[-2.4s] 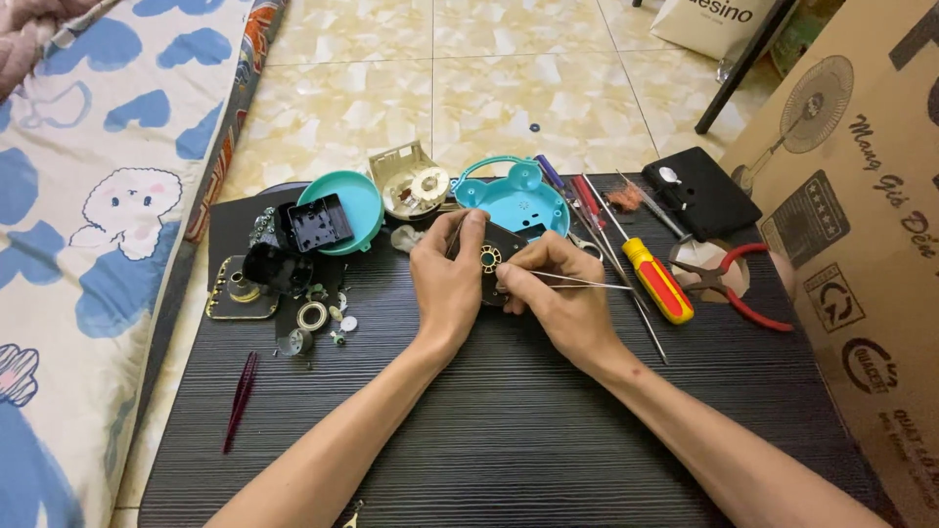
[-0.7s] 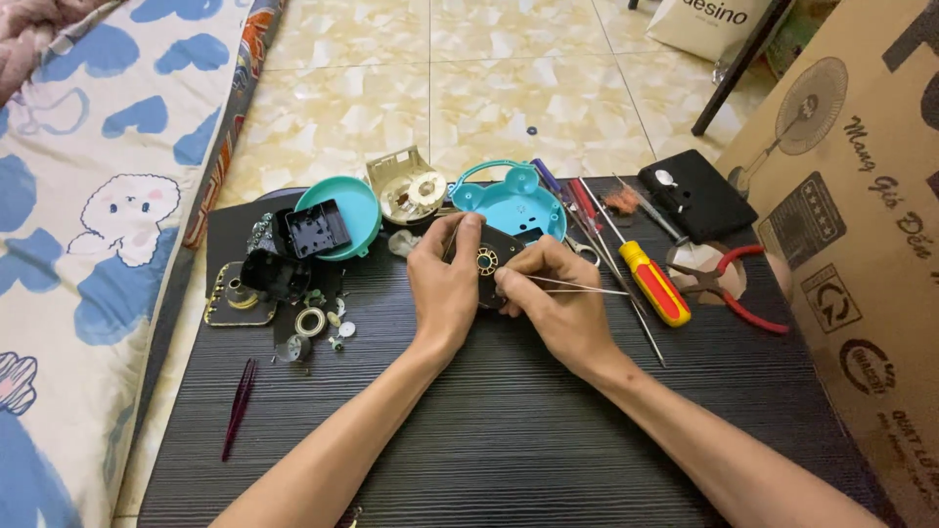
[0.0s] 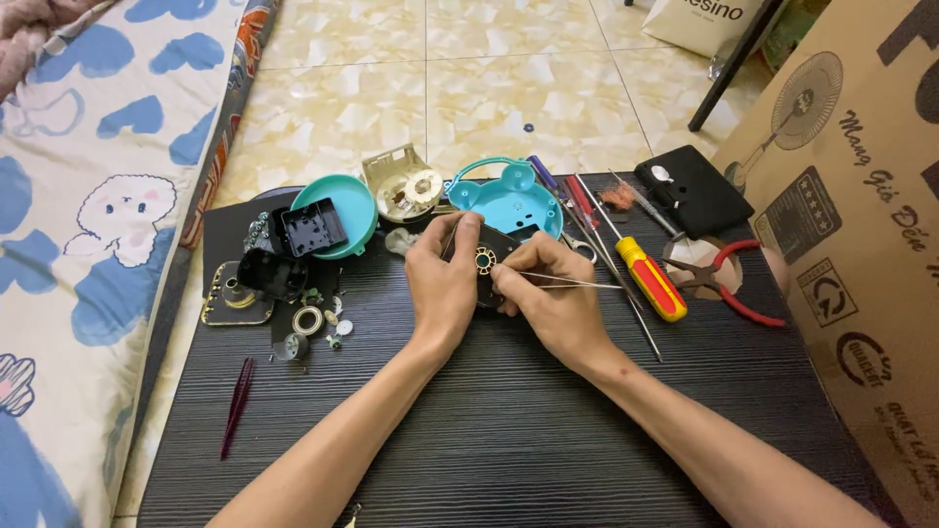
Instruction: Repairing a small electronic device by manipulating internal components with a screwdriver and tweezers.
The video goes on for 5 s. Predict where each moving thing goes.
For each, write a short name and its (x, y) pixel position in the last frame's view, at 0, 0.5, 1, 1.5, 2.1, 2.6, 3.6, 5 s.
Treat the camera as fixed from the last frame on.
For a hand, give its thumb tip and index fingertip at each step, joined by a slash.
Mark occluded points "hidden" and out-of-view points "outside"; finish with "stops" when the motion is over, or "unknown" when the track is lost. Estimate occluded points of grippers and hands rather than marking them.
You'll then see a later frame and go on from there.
right hand: (496, 272)/(504, 277) (495, 272)/(503, 275) (502, 263)/(515, 261) (497, 272)/(513, 276) (500, 271)/(517, 275) (498, 269)/(515, 276) (494, 269)/(508, 275) (505, 262)/(517, 265)

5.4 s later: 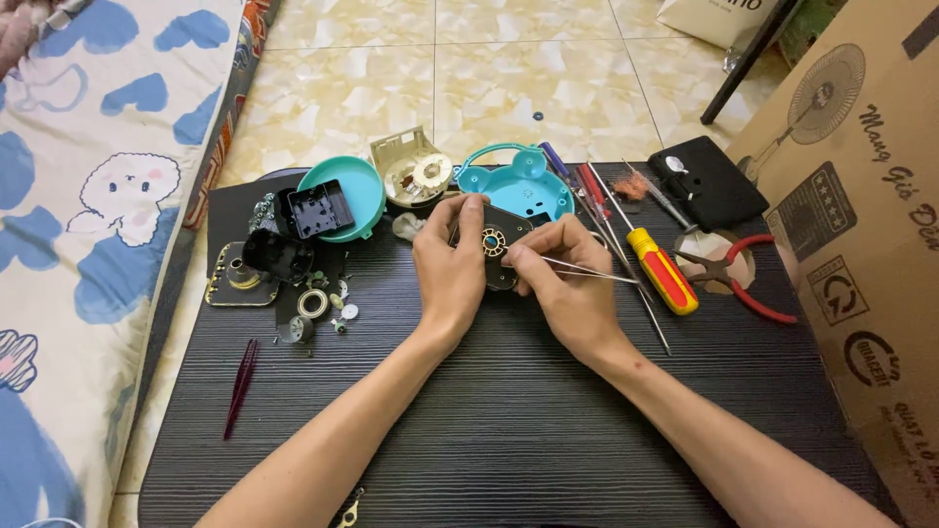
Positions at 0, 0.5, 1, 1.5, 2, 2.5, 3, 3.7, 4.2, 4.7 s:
left hand: (475, 200)/(488, 200) (459, 203)/(470, 192) (464, 209)/(462, 199) (472, 211)/(462, 213) (467, 211)/(459, 213) (466, 211)/(458, 212) (467, 210)/(457, 211) (465, 208)/(473, 197) (481, 201)/(475, 189) (473, 208)/(480, 202)

